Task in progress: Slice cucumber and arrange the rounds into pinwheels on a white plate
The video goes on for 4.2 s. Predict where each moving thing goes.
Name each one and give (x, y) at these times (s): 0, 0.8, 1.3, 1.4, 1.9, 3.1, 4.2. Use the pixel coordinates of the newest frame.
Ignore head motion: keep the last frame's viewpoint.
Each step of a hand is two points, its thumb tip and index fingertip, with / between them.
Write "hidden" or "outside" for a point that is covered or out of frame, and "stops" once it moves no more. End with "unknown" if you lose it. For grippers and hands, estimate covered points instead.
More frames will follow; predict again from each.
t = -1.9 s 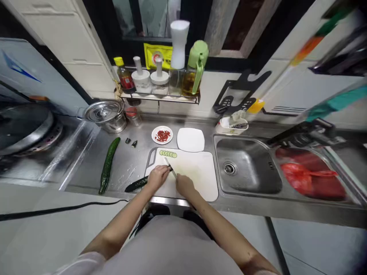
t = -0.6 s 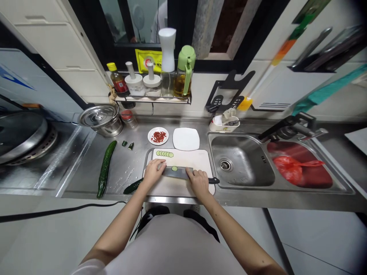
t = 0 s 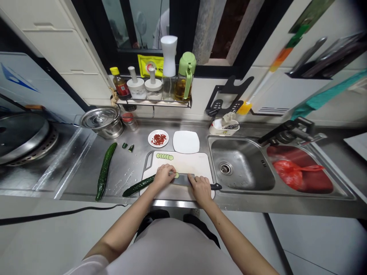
black-handled kitchen knife: (191, 181) (195, 183) (195, 182) (196, 182) (194, 177) (181, 179) (173, 177)
cucumber slice: (176, 176) (174, 159) stops
left hand: (175, 173)/(175, 173) (173, 157)/(173, 157) (173, 159)/(174, 160) (173, 159)/(174, 160) (161, 160)/(162, 160) (165, 176)/(167, 171) (164, 175)/(168, 171)
right hand: (193, 182)/(189, 174) (197, 185)/(194, 176) (197, 185)/(195, 176) (198, 184)/(195, 176) (197, 180)/(195, 175) (185, 183)/(185, 183) (177, 181)/(177, 182)

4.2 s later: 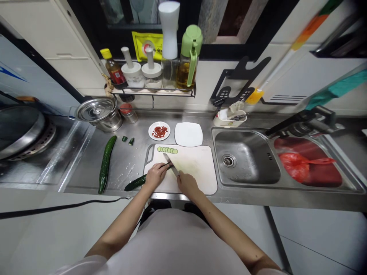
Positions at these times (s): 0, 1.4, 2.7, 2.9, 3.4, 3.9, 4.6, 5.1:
black-handled kitchen knife: (175, 171) (174, 171) (173, 171) (173, 170) (192, 169) (196, 172) (201, 174) (200, 169)
cucumber slice: hidden hidden hidden hidden (180, 162) (180, 167) (178, 152) (177, 151)
left hand: (166, 169)/(169, 165) (167, 168)/(170, 166) (167, 168)/(170, 167) (166, 168)/(170, 166) (163, 165)/(165, 162) (180, 164)/(180, 164) (176, 150)/(176, 149) (157, 178)/(155, 168)
right hand: (179, 176)/(179, 176) (179, 177)/(179, 177) (178, 176)/(177, 177) (178, 176)/(177, 176) (197, 171)/(193, 163) (198, 173)/(194, 164) (203, 178)/(202, 168) (200, 169)/(201, 167)

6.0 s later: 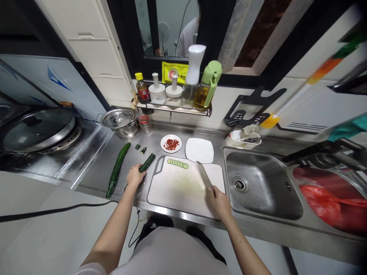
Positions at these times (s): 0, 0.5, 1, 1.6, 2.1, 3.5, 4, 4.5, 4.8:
black-handled kitchen knife: (209, 186) (209, 188) (208, 188) (206, 188) (193, 195) (193, 196) (202, 205) (207, 199) (207, 197)
cucumber slice: (186, 167) (186, 167) (186, 167) (177, 179) (177, 179) (177, 179) (178, 180) (169, 168) (167, 169)
left hand: (145, 171)/(142, 165) (177, 171)/(178, 166) (184, 167)/(186, 166) (175, 178)/(176, 177) (173, 177)/(174, 175) (174, 177)/(174, 175) (175, 180)/(176, 179) (165, 168)/(167, 166) (166, 168)/(167, 165)
right hand: (210, 188)/(210, 189) (210, 190)/(210, 193) (211, 191)/(210, 193) (210, 192)/(210, 193) (198, 200)/(198, 200) (201, 202)/(197, 200) (207, 209)/(206, 209) (210, 202)/(209, 203) (211, 201)/(209, 201)

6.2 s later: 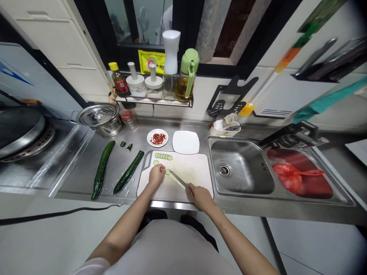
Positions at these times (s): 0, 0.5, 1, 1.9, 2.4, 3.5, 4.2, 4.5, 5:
black-handled kitchen knife: (186, 186) (184, 186) (184, 184) (183, 183) (184, 184) (196, 180) stops
cucumber slice: (167, 172) (168, 172) (168, 172) (168, 172) (168, 172) (157, 165) stops
cucumber slice: (170, 158) (170, 158) (170, 158) (170, 158) (170, 158) (170, 158) (170, 158) (170, 158) (171, 171)
left hand: (164, 171)/(165, 169) (163, 170)/(165, 169) (163, 171)/(164, 169) (163, 171)/(164, 169) (163, 170)/(164, 169) (156, 166)/(156, 164) (161, 159)/(162, 157) (169, 158)/(171, 157) (169, 169)/(168, 169)
right hand: (189, 188)/(190, 190) (187, 189)/(188, 190) (188, 188)/(188, 189) (188, 186)/(187, 186) (189, 188)/(188, 187) (197, 182)/(198, 183) stops

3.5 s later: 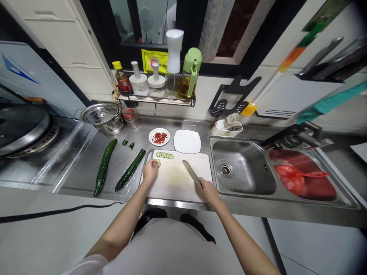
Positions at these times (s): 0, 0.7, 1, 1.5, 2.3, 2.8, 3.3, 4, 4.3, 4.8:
black-handled kitchen knife: (197, 180) (197, 179) (196, 180) (197, 180) (186, 185) (186, 184) (184, 183) (184, 183) (186, 185) (198, 181)
cucumber slice: (171, 157) (171, 157) (171, 157) (172, 170) stops
left hand: (157, 164)/(157, 163) (163, 158)/(163, 156) (171, 156)/(172, 156) (170, 168)/(170, 168) (165, 168)/(166, 167) stops
right hand: (198, 181)/(198, 183) (198, 180)/(198, 182) (198, 181)/(198, 183) (198, 181)/(198, 182) (189, 188)/(189, 189) (188, 188)/(189, 189) (187, 186)/(187, 187) (189, 187)/(188, 187) (192, 190)/(190, 190) (200, 183)/(200, 185)

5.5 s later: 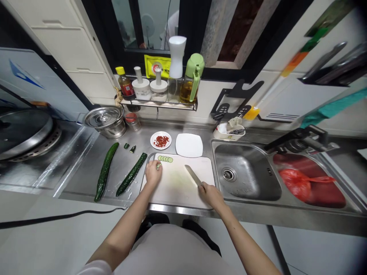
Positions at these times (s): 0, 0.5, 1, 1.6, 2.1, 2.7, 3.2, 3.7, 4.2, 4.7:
black-handled kitchen knife: (200, 184) (199, 184) (195, 189) (190, 191) (189, 190) (187, 188) (186, 188) (188, 190) (195, 196) (201, 185)
cucumber slice: (170, 160) (171, 160) (172, 176) stops
left hand: (160, 166)/(161, 163) (170, 160)/(171, 159) (169, 175)/(170, 174) stops
right hand: (201, 187)/(202, 188) (201, 187)/(201, 188) (197, 191)/(198, 193) (193, 193)/(194, 196) (193, 194)/(192, 194) (192, 192)/(191, 192) (191, 192)/(191, 192) (195, 195)/(193, 195) (199, 199)/(198, 200) (202, 187)/(203, 189)

